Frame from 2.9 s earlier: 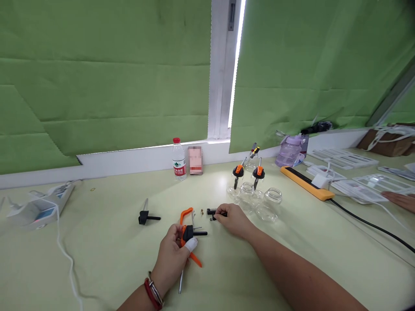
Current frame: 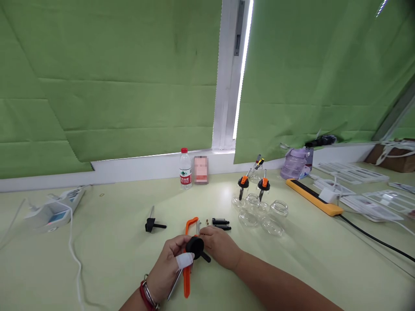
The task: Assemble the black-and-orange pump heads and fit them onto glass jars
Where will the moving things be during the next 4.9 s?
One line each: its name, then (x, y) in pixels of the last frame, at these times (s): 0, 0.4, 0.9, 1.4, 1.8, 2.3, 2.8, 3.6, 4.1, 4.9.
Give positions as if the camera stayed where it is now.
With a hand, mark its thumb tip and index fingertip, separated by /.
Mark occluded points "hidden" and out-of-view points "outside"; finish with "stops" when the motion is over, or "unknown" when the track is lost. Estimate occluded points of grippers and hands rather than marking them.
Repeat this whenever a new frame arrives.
black pump head with metal spout: (195, 247) (198, 241) (212, 220) (207, 225) (200, 236) (187, 236) (119, 226) (129, 229) stops
orange trigger lever: (187, 275) (196, 264) (176, 235) (187, 227) stops
black pump head with orange trigger: (264, 184) (264, 184) (264, 184) (264, 184) (264, 184) (264, 184) (264, 184) (301, 171) (213, 256) (187, 247)
clear glass jar: (261, 197) (261, 197) (261, 197) (261, 197) (261, 197) (261, 197) (261, 200) (278, 179) (211, 287) (189, 291)
black pump cylinder: (261, 196) (261, 196) (261, 196) (261, 196) (261, 196) (261, 196) (260, 197) (280, 179) (251, 216) (190, 293)
small brass nozzle tip: hidden hidden hidden hidden hidden hidden hidden (304, 132) (204, 209) (221, 230)
left hand: (196, 257)/(200, 247) (203, 251)/(204, 240) (184, 225)/(176, 229) (191, 235)/(190, 228) (193, 249)/(192, 222) (184, 244)/(190, 222) (128, 234)/(120, 219) (135, 229)/(132, 215) (208, 278)/(201, 231) (197, 255)/(201, 240)
right hand: (202, 241)/(199, 247) (207, 231)/(200, 240) (220, 217)/(216, 217) (215, 222)/(212, 223) (208, 243)/(205, 227) (209, 243)/(205, 226) (263, 189)/(258, 183) (293, 176)/(293, 165) (207, 271)/(201, 246) (219, 220)/(226, 239)

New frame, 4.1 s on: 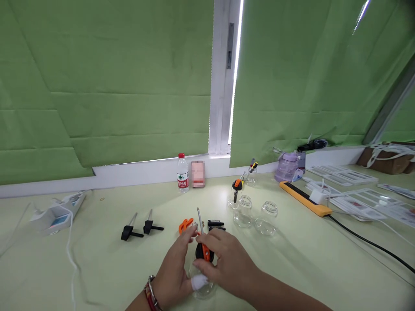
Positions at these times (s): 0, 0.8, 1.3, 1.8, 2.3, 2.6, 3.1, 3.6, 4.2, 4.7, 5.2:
black pump head with orange trigger: (205, 251) (182, 244) (180, 244) (178, 243) (179, 244) (172, 238) (167, 237) (167, 237) (168, 236) (169, 234) (174, 241)
clear glass jar: (203, 280) (183, 283) (179, 281) (178, 280) (178, 282) (175, 275) (174, 273) (173, 272) (173, 271) (186, 257) (201, 255)
black pump cylinder: (239, 214) (183, 285) (179, 281) (178, 280) (177, 282) (174, 272) (173, 269) (172, 269) (172, 268) (184, 255) (199, 252)
small brass nozzle tip: (198, 209) (213, 228) (213, 235) (210, 233) (209, 234) (209, 231) (201, 227) stops
left hand: (201, 272)/(195, 229) (190, 250)/(195, 237) (188, 241)/(189, 235) (187, 240)/(188, 234) (186, 240)/(188, 234) (179, 234)/(180, 230) (175, 232)/(175, 228) (175, 230)/(176, 228) (177, 230)/(177, 227) (175, 226)/(174, 223) (182, 233)/(185, 238)
right hand: (199, 264)/(194, 242) (212, 220)/(218, 237) (211, 225)/(213, 237) (209, 230)/(210, 234) (208, 231)/(211, 233) (210, 232)/(210, 234) (208, 230)/(204, 235) (215, 230)/(210, 219) (215, 229)/(211, 217) (211, 233)/(208, 223) (212, 234)/(203, 250)

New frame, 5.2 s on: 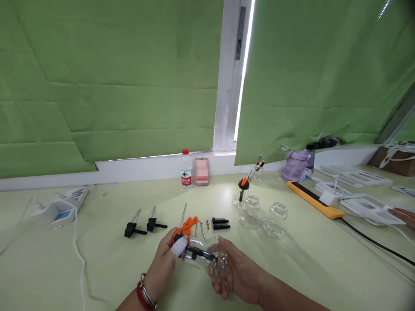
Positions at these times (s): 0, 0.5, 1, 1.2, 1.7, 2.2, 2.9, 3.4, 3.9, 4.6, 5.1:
black pump head with orange trigger: (180, 243) (182, 253) (182, 250) (180, 249) (180, 246) (180, 247) (179, 248) (171, 240) (175, 242) (181, 249) (190, 250)
clear glass jar: (207, 257) (208, 261) (208, 253) (206, 251) (206, 249) (206, 251) (206, 254) (239, 251) (270, 244) (270, 230) (270, 230)
black pump cylinder: (205, 255) (206, 259) (206, 251) (204, 249) (204, 246) (204, 247) (202, 247) (194, 237) (197, 241) (204, 249) (218, 248)
left hand: (187, 235)/(190, 239) (186, 231)/(188, 250) (183, 234)/(183, 246) (180, 231)/(182, 245) (182, 233)/(183, 243) (182, 229)/(184, 244) (180, 227)/(184, 241) (172, 228)/(175, 236) (175, 228)/(179, 238) (182, 232)/(184, 245) (184, 249)/(180, 222)
right hand: (220, 236)/(210, 252) (219, 287)/(211, 245) (226, 239)/(211, 234) (222, 277)/(214, 233) (220, 274)/(214, 229) (221, 279)/(213, 232) (216, 289)/(212, 229) (257, 271)/(242, 235) (268, 257)/(272, 238) (252, 259)/(246, 244) (224, 250)/(218, 246)

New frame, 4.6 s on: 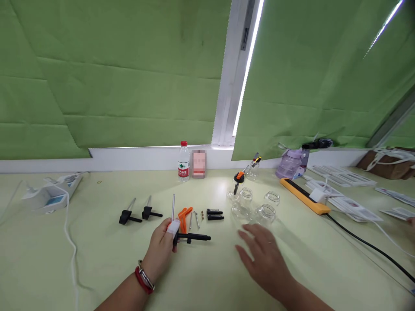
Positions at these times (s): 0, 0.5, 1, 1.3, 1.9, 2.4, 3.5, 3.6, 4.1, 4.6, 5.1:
black pump head with orange trigger: (176, 236) (185, 237) (182, 230) (185, 234) stops
black pump cylinder: (198, 237) (212, 235) (205, 229) (205, 233) (201, 234) stops
left hand: (178, 220)/(179, 233) (179, 236)/(175, 211) (196, 236)/(192, 227) (195, 238)/(193, 236) (192, 240)/(191, 237) (192, 239)/(190, 237) stops
right hand: (243, 247)/(239, 234) (218, 238)/(212, 234) (207, 231)/(203, 234) (209, 235)/(204, 228) (203, 238)/(199, 233) stops

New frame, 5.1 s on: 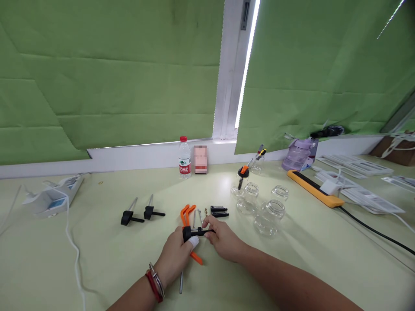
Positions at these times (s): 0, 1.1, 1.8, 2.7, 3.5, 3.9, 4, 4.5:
black pump cylinder: (206, 232) (206, 232) (206, 231) (224, 219) (231, 210) (224, 222) (224, 221) (219, 216)
left hand: (194, 236)/(191, 237) (194, 237)/(191, 238) (195, 237)/(192, 237) (198, 241)/(196, 238) (199, 243)/(194, 242) stops
right hand: (209, 235)/(204, 230) (209, 235)/(204, 229) (209, 235)/(204, 229) (224, 220)/(223, 221) (229, 209)/(228, 213) (224, 224)/(222, 224) (224, 224)/(222, 223) (215, 225)/(210, 226)

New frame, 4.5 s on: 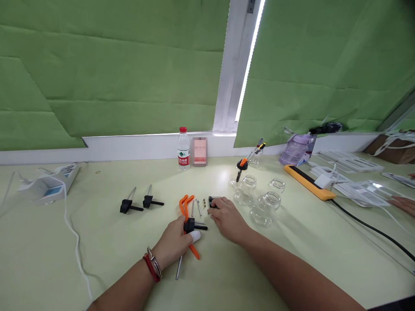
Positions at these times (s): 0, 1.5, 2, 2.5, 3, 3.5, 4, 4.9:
black pump head with orange trigger: (189, 225) (191, 227) (191, 227) (191, 227) (191, 226) (190, 226) (190, 225) (197, 244)
black pump cylinder: (217, 206) (224, 211) stops
left hand: (197, 232)/(193, 228) (196, 236)/(192, 230) (195, 236)/(192, 230) (196, 236)/(192, 231) (196, 236)/(193, 229) (196, 236)/(193, 231) (199, 238)/(198, 232) (196, 264)/(198, 257)
right hand: (213, 215)/(208, 215) (205, 211)/(194, 209) (205, 212)/(194, 211) (207, 208)/(199, 208) (206, 208)/(196, 208) (208, 212)/(196, 207) (206, 229)/(210, 236) (192, 229)/(199, 231)

